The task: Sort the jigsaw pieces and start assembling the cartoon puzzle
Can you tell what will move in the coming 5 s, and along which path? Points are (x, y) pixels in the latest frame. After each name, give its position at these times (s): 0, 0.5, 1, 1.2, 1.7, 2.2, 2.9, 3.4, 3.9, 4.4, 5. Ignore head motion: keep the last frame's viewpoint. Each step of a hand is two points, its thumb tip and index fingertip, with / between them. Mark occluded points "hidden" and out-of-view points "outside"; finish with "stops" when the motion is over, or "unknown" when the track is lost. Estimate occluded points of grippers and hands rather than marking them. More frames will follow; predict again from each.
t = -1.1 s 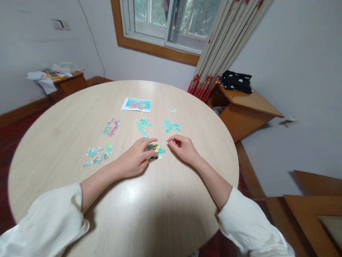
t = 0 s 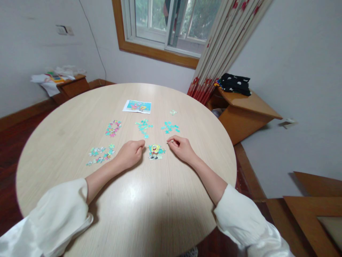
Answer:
left hand: (139, 148)/(141, 154) (142, 149)/(143, 154) (143, 148)/(143, 151) (144, 148)/(144, 151) (144, 147)/(144, 153) (139, 145)/(140, 149) (140, 149)/(142, 153) (140, 150)/(142, 153) (140, 150)/(142, 153) (140, 150)/(142, 154) (139, 147)/(147, 142)
right hand: (170, 143)/(167, 144) (169, 145)/(165, 145) (169, 143)/(166, 142) (168, 140)/(166, 139) (169, 140)/(166, 139) (170, 139)/(168, 139) (179, 129)/(180, 131) stops

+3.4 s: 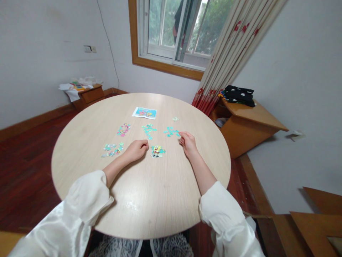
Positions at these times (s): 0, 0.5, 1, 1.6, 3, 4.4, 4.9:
left hand: (144, 148)/(146, 151) (144, 148)/(146, 151) (144, 148)/(146, 151) (144, 146)/(151, 143) (160, 153)/(162, 153) (160, 157)/(163, 153) (141, 137)/(140, 138)

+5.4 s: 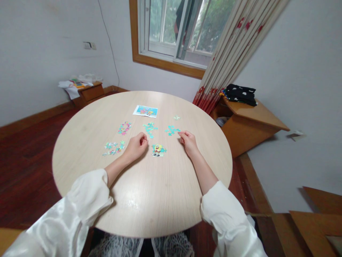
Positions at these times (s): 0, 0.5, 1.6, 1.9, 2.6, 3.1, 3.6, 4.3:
left hand: (146, 142)/(146, 143) (151, 149)/(151, 150) (152, 146)/(150, 148) (149, 144)/(149, 145) (148, 143)/(147, 144) (149, 141)/(152, 143) stops
right hand: (178, 134)/(179, 134) (178, 133)/(179, 134) (199, 130)/(203, 135) (197, 130)/(199, 133) (193, 131)/(193, 132) (190, 132)/(190, 133) (189, 133)/(189, 134) (187, 135)/(186, 134)

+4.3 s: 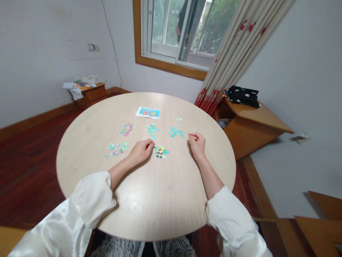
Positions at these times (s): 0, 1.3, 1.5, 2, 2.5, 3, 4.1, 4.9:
turquoise jigsaw piece: hidden hidden hidden (149, 131) (149, 131) (166, 135) (163, 140) (165, 144)
left hand: (152, 145)/(155, 147) (144, 129)/(148, 129) (147, 131)/(148, 130) (148, 131)/(149, 132) (148, 133)/(150, 132) (167, 134)/(162, 136) (164, 139)/(163, 139) (165, 143)/(164, 143)
right hand: (190, 136)/(189, 136) (178, 143)/(175, 143) (178, 143)/(175, 143) (178, 143)/(174, 143) (178, 143)/(175, 143) (172, 138)/(169, 139) (167, 145)/(168, 149) (166, 147)/(168, 148)

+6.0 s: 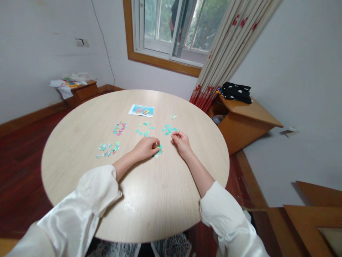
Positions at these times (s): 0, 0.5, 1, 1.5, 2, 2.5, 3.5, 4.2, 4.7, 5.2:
assembled SpongeBob puzzle section: (157, 151) (157, 151) (157, 151) (157, 151) (157, 151) (157, 151) (165, 150) (165, 148) (164, 149) (163, 150)
left hand: (159, 149)/(159, 148) (157, 148)/(156, 151) (156, 142)/(155, 145) (164, 155)/(165, 146) (168, 161)/(164, 149) (140, 132)/(140, 136) (136, 131)/(136, 136) (135, 130)/(134, 136) (109, 142)/(113, 143) (116, 159)/(124, 155)
right hand: (171, 136)/(174, 135) (172, 136)/(173, 135) (171, 136)/(173, 136) (171, 136)/(173, 136) (171, 136)/(173, 136) (163, 142)/(162, 142) (163, 158)/(157, 146) (161, 154)/(158, 141) (153, 150)/(154, 137) (150, 152)/(153, 140)

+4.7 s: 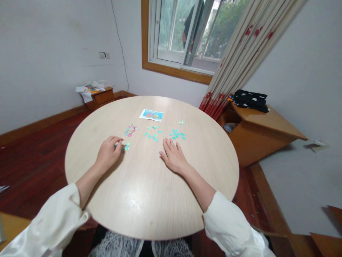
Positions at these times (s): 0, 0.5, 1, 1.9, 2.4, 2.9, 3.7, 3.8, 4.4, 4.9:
light blue patterned jigsaw piece: hidden hidden (152, 150) (153, 150) (155, 148) (157, 148) (161, 148) stops
left hand: (121, 142)/(124, 143) (126, 158)/(133, 155) (153, 150)/(151, 153) (148, 143)/(149, 147) (153, 149)/(155, 149) (151, 150)/(156, 153) (152, 152)/(160, 154) stops
right hand: (160, 152)/(162, 140) (157, 154)/(160, 143) (172, 143)/(168, 137) (172, 145)/(167, 138) (169, 150)/(165, 148) (166, 161)/(161, 152) stops

